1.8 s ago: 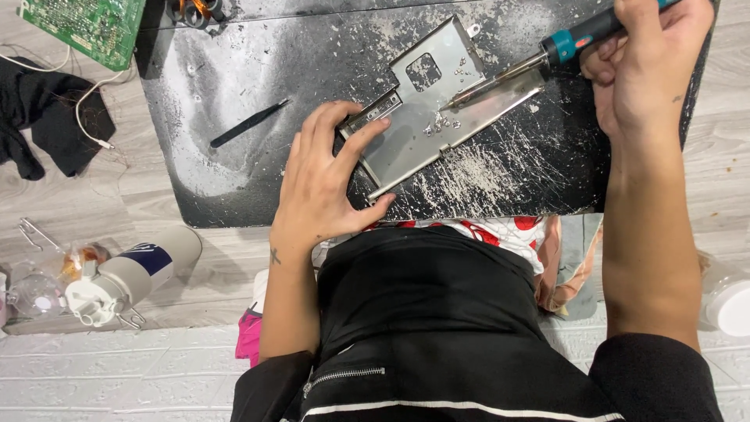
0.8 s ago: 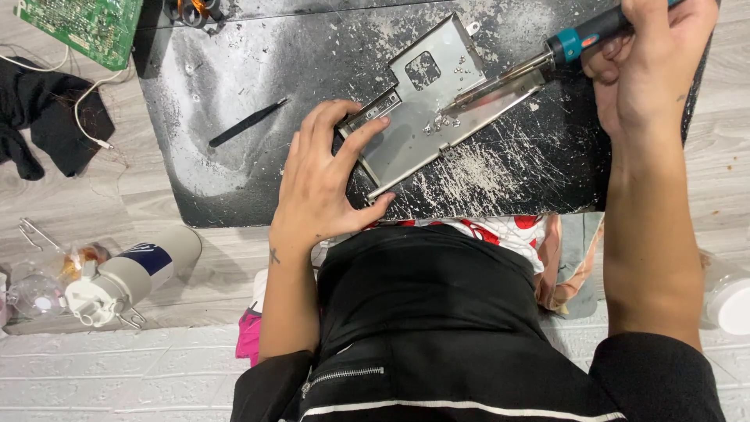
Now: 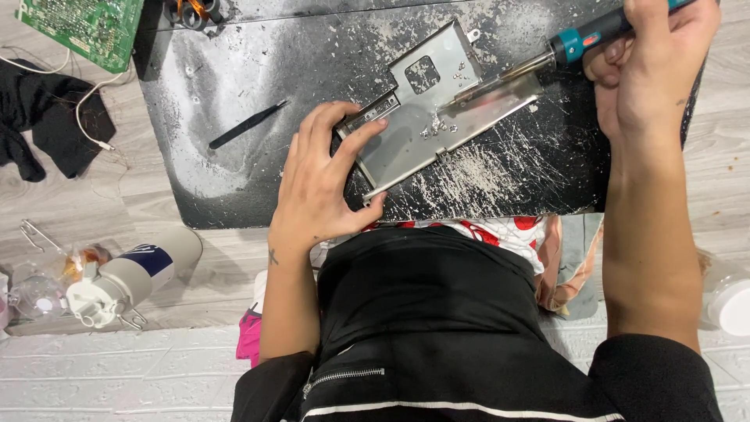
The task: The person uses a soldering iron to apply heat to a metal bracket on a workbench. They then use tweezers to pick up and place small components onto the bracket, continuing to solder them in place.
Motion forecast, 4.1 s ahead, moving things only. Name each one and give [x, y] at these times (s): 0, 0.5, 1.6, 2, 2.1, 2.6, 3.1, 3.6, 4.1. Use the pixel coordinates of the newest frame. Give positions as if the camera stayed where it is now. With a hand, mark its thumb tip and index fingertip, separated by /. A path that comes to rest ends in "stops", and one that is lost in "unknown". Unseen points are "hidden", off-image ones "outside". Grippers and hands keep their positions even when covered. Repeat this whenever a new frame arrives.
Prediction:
silver metal bracket: [429, 115] [429, 124] [424, 121] [428, 119] [434, 119] [438, 115] [416, 97] [407, 98] [404, 94]
teal and black soldering iron: [570, 46] [593, 45] [597, 41] [613, 33] [619, 31] [630, 27] [639, 24] stops
left hand: [385, 189]/[380, 124] [382, 197]/[370, 127] [372, 199]/[367, 128] [395, 200]/[380, 135] [405, 201]/[388, 135] [409, 193]/[365, 124] [387, 177]/[345, 116] [379, 177]/[332, 114] [366, 168]/[334, 120]
right hand: outside/[660, 17] outside/[678, 17] outside/[689, 14] outside/[694, 16] outside/[694, 16] outside/[712, 21] outside/[703, 32] outside/[698, 42] outside/[696, 47]

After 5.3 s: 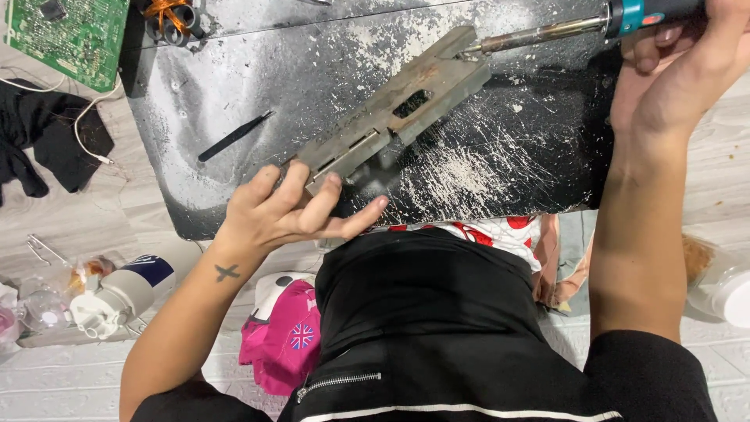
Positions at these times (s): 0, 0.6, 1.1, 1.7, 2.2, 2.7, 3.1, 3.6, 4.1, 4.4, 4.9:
silver metal bracket: [393, 111] [345, 79] [355, 102] [359, 161] [373, 164] [374, 161] stops
teal and black soldering iron: [629, 14] [640, 5] [620, 14] outside outside hidden hidden hidden hidden hidden hidden
black tweezers: [234, 136] [234, 136] [234, 136] [234, 136] [234, 136] [234, 136] [238, 130] [236, 163] [460, 222] [433, 190] [415, 178]
left hand: [366, 183]/[382, 197] [290, 144]/[320, 170] [338, 190]/[283, 177] [321, 237]/[276, 205] [327, 236]/[299, 189] [331, 232]/[309, 175] [226, 146]/[215, 126] [248, 157]/[246, 155] [391, 239]/[371, 244] [357, 222]/[315, 148] [351, 213]/[313, 148]
right hand: outside/[692, 33] outside/[690, 27] outside/[676, 19] outside outside outside outside [498, 149]/[474, 122] [430, 224]/[417, 230] [431, 198]/[422, 163] [438, 176]/[395, 157]

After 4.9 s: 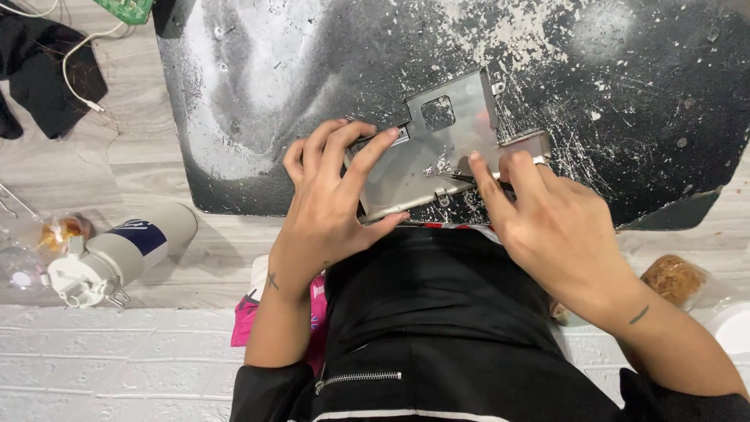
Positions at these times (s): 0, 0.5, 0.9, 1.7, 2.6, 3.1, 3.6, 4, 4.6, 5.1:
black tweezers: [472, 179] [469, 178] [465, 182] [462, 179] [487, 183] [485, 175] [493, 178] [499, 175] [496, 174] [509, 179]
left hand: [409, 209]/[391, 135] [410, 210]/[396, 139] [412, 211]/[394, 137] [411, 213]/[397, 142] [410, 214]/[399, 144] stops
right hand: [514, 183]/[475, 156] [505, 183]/[467, 154] [506, 186]/[466, 158] [498, 184]/[471, 163] [500, 188]/[457, 161] [491, 167]/[465, 161] [500, 178]/[472, 166] [490, 191]/[470, 163] [506, 180]/[475, 160] [530, 181]/[489, 165]

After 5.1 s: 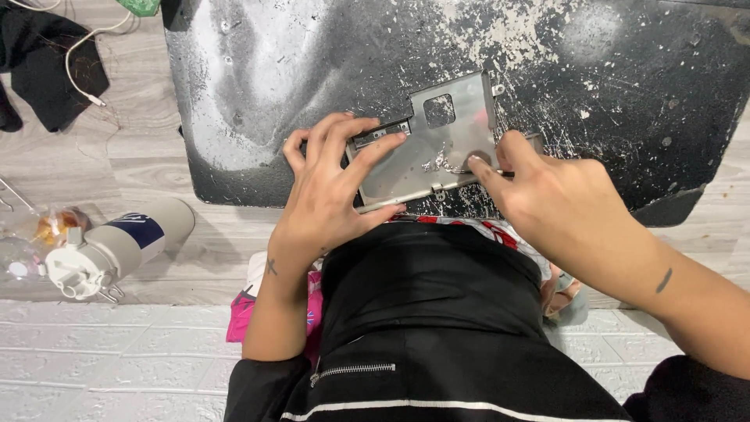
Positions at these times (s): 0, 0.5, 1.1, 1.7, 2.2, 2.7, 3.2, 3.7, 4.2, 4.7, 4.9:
silver metal bracket: [435, 147] [436, 145] [436, 146] [434, 146] [433, 148] [430, 148] [431, 147] [423, 153] [396, 160] stops
black tweezers: [502, 172] [508, 171] [477, 164] [474, 166] [503, 148] [556, 133] [556, 125] [514, 145] [517, 128] [521, 132] [531, 113]
left hand: [404, 205]/[398, 138] [410, 204]/[399, 137] [409, 206]/[398, 138] [408, 205]/[397, 138] [403, 204]/[395, 138] [401, 207]/[391, 140] [400, 204]/[389, 139] [392, 207]/[380, 154] [363, 210]/[351, 157] stops
right hand: [520, 172]/[482, 157] [516, 167]/[486, 154] [510, 164]/[501, 168] [509, 179]/[485, 155] [553, 146]/[519, 139] [568, 131]/[535, 109] [567, 129]/[534, 101] [501, 147]/[491, 117] [495, 122]/[507, 113] [503, 124]/[492, 119] [530, 97]/[510, 88]

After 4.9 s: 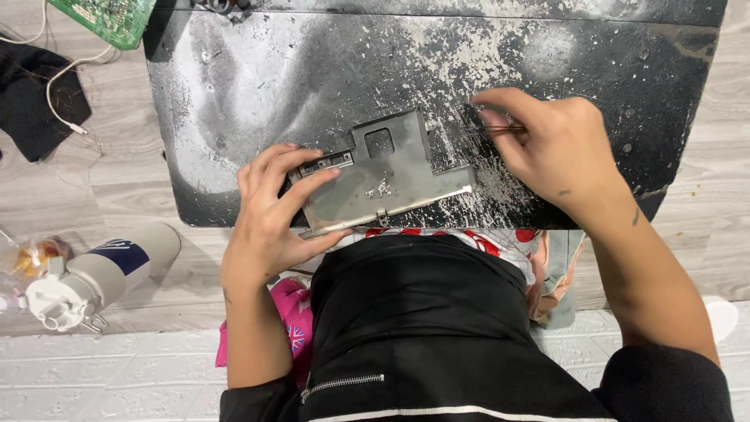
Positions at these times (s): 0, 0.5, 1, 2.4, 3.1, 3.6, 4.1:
silver metal bracket: [379, 177] [382, 178] [409, 174] [417, 172] stops
black tweezers: [502, 129] [513, 121] [476, 185] [454, 192] [446, 194] [456, 196] [460, 193]
left hand: [352, 227]/[337, 174] [353, 228]/[338, 173] [382, 224]/[373, 168] [391, 224]/[379, 158] stops
right hand: [499, 115]/[481, 107] [518, 109]/[491, 95] [479, 190]/[481, 176] [445, 180]/[437, 187] [455, 204]/[446, 185] [464, 206]/[455, 188] [467, 205]/[461, 183]

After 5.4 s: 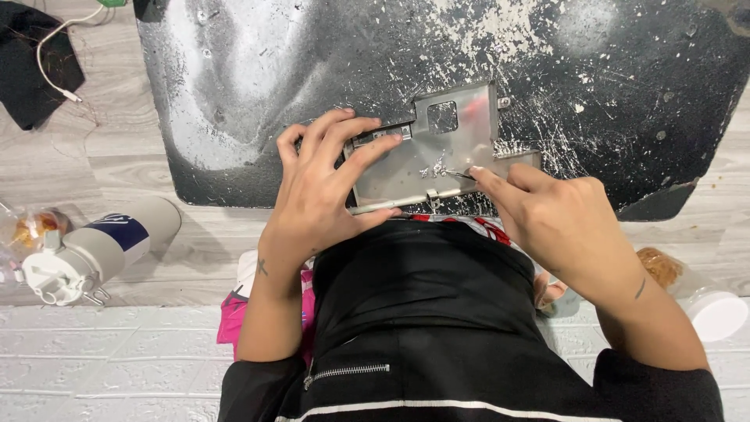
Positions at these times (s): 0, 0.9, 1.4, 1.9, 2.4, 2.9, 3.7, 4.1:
teal and black soldering iron: hidden hidden hidden hidden [585, 83] [573, 95] [567, 101] [563, 102]
black tweezers: [470, 177] [493, 161] [385, 173] [401, 188] [416, 184] [420, 183] stops
left hand: [404, 206]/[394, 140] [471, 156]/[483, 145] [386, 172]/[376, 171] [401, 186]/[397, 190] [403, 193]/[405, 197] [403, 196]/[410, 197] [408, 195]/[413, 197] [410, 197]/[417, 200]
right hand: [489, 195]/[475, 171] [512, 179]/[535, 138] outside unknown

